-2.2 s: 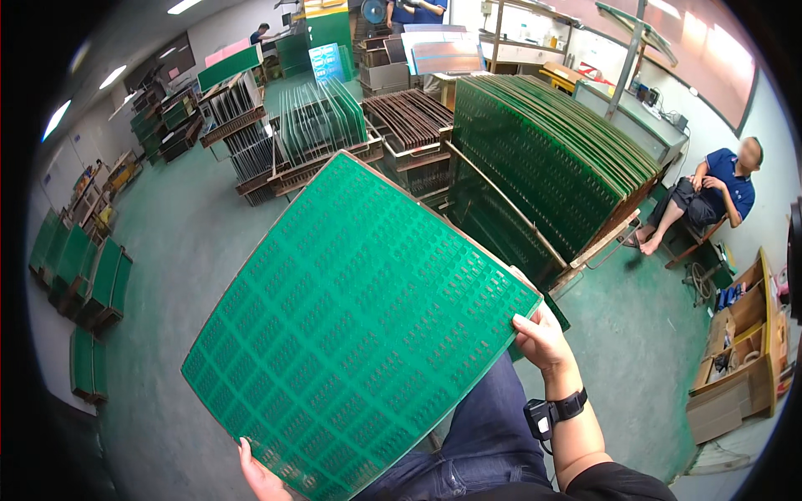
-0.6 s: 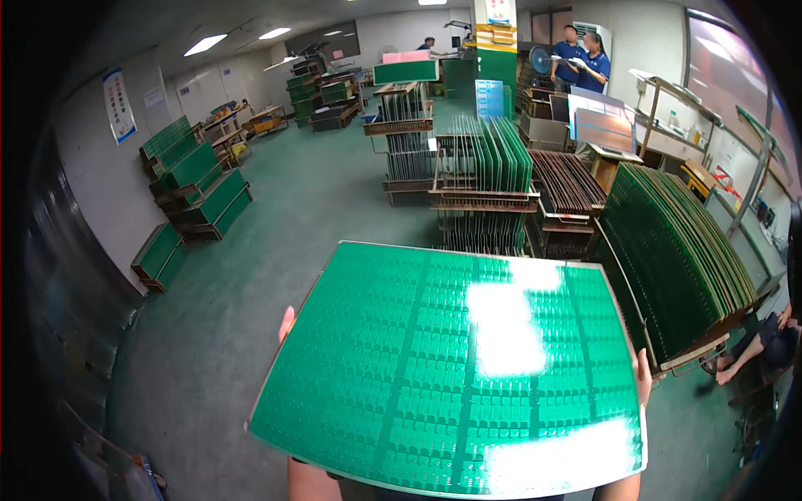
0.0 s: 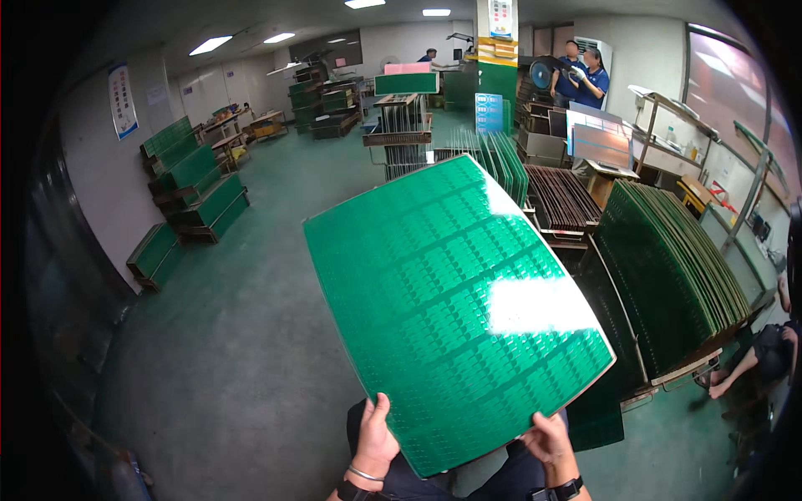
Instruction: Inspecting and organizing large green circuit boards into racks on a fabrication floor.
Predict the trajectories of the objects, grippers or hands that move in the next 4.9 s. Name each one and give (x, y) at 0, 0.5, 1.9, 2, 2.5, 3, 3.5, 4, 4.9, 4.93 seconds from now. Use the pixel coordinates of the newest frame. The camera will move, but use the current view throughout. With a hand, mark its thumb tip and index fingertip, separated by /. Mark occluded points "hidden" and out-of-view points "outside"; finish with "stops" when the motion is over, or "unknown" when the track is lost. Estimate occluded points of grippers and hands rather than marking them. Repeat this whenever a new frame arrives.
large green circuit board: (454, 307) (460, 324) (520, 355) (525, 361) (547, 339) (486, 307) (508, 305) (471, 323) (471, 315) (472, 315)
left hand: (380, 393)/(389, 377) (351, 399)/(360, 385) (401, 348)/(417, 337) (398, 357)/(411, 346) (425, 369)/(431, 366) (441, 380)/(445, 368) (446, 387)/(441, 384) (441, 389)/(439, 387) stops
right hand: (544, 412)/(535, 395) (602, 373)/(584, 365) (657, 292)/(653, 271) (655, 329)/(635, 307) (632, 402)/(627, 383) (521, 365)/(523, 348) (564, 364)/(571, 343) (476, 388)/(484, 361) (475, 374)/(484, 345) (477, 374)/(486, 345)

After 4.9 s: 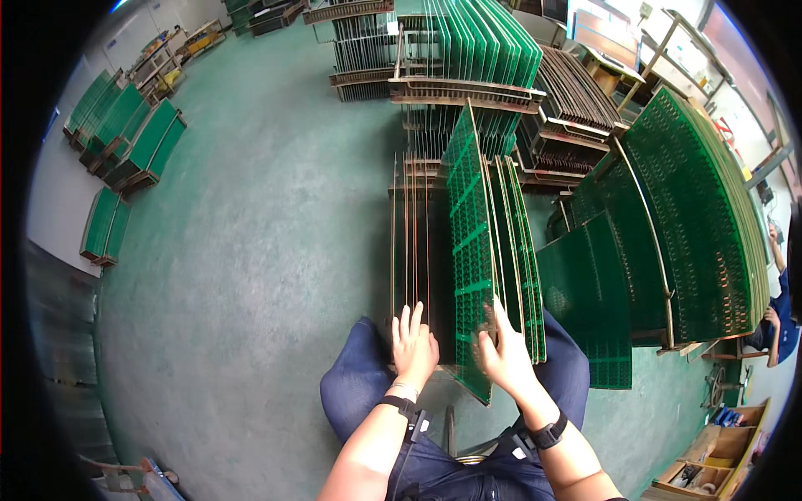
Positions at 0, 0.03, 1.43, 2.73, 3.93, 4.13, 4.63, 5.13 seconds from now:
large green circuit board: hidden hidden (398, 326) (510, 369) (485, 362) (486, 361) (490, 366) (486, 415)
left hand: (430, 337)/(425, 333) (431, 336)/(425, 332) (206, 416)/(228, 397) (260, 405)/(270, 392) (242, 413)/(258, 397) (241, 411)/(255, 397) (231, 419)/(246, 399) (237, 343)/(254, 330)
right hand: (481, 332)/(491, 288) (484, 332)/(494, 290) (547, 366)/(528, 333) (652, 434)/(663, 373) (645, 377)/(635, 369) (644, 375)/(635, 366) (655, 373)/(650, 360) (666, 339)/(667, 328)

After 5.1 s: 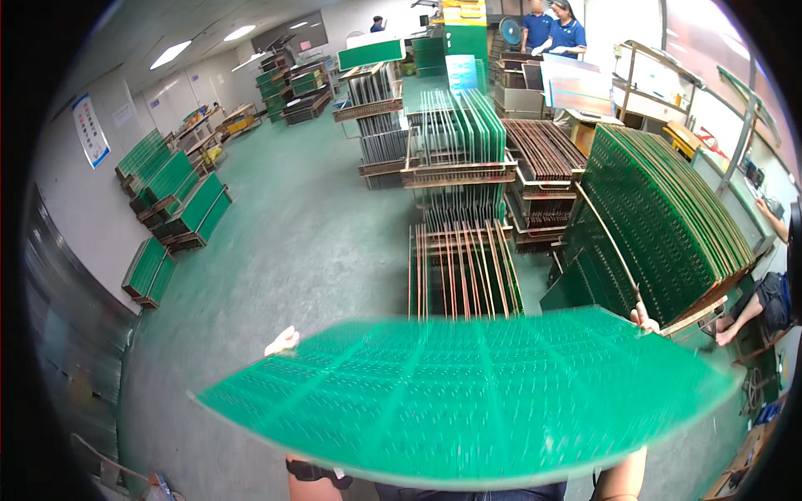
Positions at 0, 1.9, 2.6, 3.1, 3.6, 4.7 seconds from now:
large green circuit board: (464, 388) (543, 334) (450, 281) (448, 295) (433, 299) hidden
left hand: (288, 329)/(301, 323) (292, 378)/(300, 375) (413, 344)/(416, 335) (427, 351)/(426, 341) (429, 362)/(425, 363) (259, 371)/(277, 358)
right hand: (640, 328)/(639, 318) (658, 427)/(660, 391) (481, 361)/(485, 327) (466, 351)/(470, 320) (438, 350)/(443, 319) (515, 360)/(499, 342)

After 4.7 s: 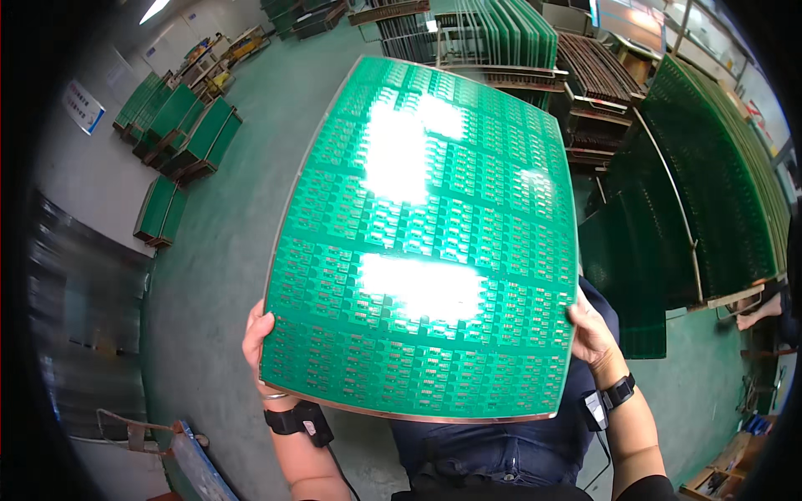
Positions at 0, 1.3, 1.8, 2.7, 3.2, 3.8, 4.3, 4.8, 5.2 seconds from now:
large green circuit board: (424, 238) (533, 273) (541, 270) (516, 271) (508, 328) (467, 248) (485, 195) (508, 213) (512, 212)
left hand: (263, 311)/(287, 290) (312, 330)/(319, 319) (297, 327)/(308, 318) (277, 321)/(291, 303) (305, 306)/(301, 302) (341, 290)/(360, 268) (370, 297)/(383, 280) (365, 309)/(375, 289) (361, 300)/(372, 282)
right hand: (575, 303)/(554, 276) (659, 363)/(665, 324) (670, 359)/(668, 322) (685, 315)/(680, 294) (685, 288)/(683, 284) (628, 299)/(615, 278) (647, 326)/(633, 304) (613, 368)/(608, 350) (617, 359)/(609, 348)

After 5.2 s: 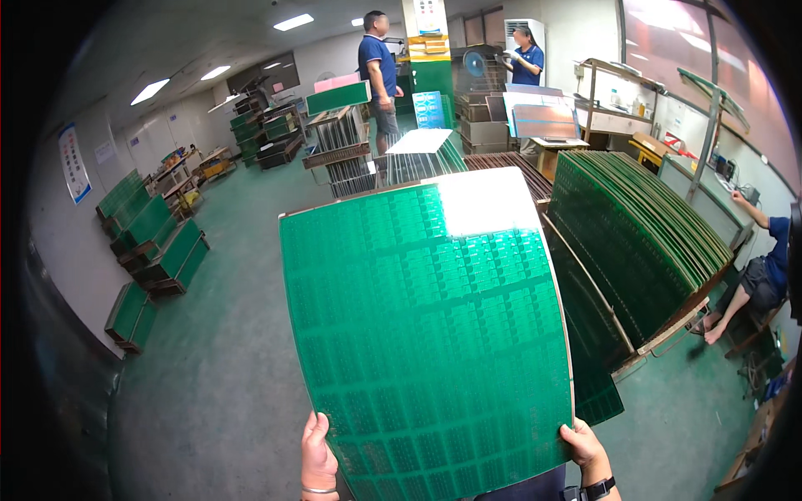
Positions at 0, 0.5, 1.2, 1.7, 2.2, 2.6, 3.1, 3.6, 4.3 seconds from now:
large green circuit board: (429, 336) (459, 317) (488, 295) (420, 333) (413, 333) (411, 340) hidden hidden hidden
large green circuit board: hidden hidden hidden hidden hidden hidden (365, 340) (367, 376) (409, 362)
left hand: (318, 413)/(326, 400) (342, 417)/(356, 417) (376, 397)/(385, 397) (395, 395)/(393, 388) (402, 397)/(402, 387) (412, 399)/(405, 397) (353, 381)/(351, 385) (247, 435)/(263, 424) (274, 437)/(289, 427)
right hand: (559, 427)/(551, 421) (576, 412)/(567, 399) (572, 389)/(573, 373) (442, 400)/(442, 377) (433, 387)/(434, 349) (427, 400)/(424, 369) (471, 425)/(463, 400) (502, 398)/(485, 386) (583, 377)/(581, 350)

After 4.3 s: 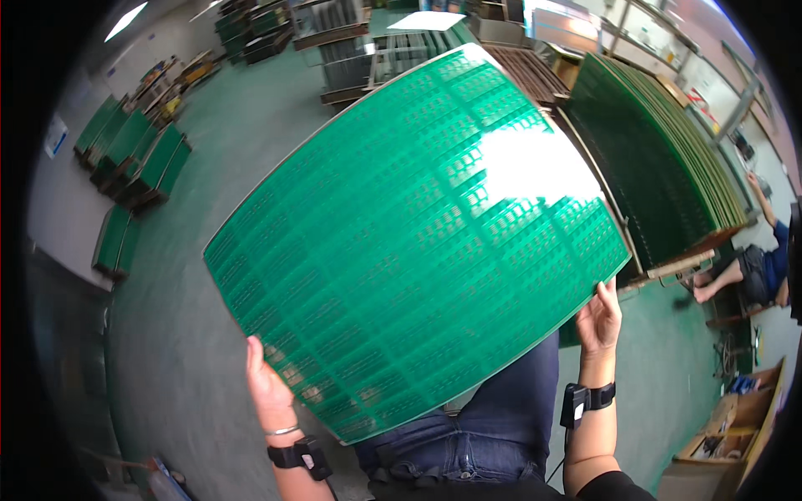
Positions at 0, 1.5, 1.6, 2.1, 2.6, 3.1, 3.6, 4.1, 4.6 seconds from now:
large green circuit board: (407, 238) (464, 350) (435, 311) (416, 248) (408, 214) (423, 223) (440, 225) (497, 175) (411, 210)
left hand: (250, 338)/(266, 323) (216, 298)/(229, 289) (228, 283)/(244, 272) (258, 283)/(283, 253) (312, 305)/(311, 284) (300, 312)/(309, 294) (304, 319)/(314, 328) (364, 287)/(372, 285) (396, 288)/(381, 274)
right hand: (599, 287)/(598, 257) (622, 267)/(624, 262) (613, 265)/(612, 257) (580, 282)/(565, 268) (611, 309)/(591, 291) (563, 335)/(552, 318) (573, 315)/(560, 299) (592, 284)/(603, 243) (430, 287)/(433, 250)

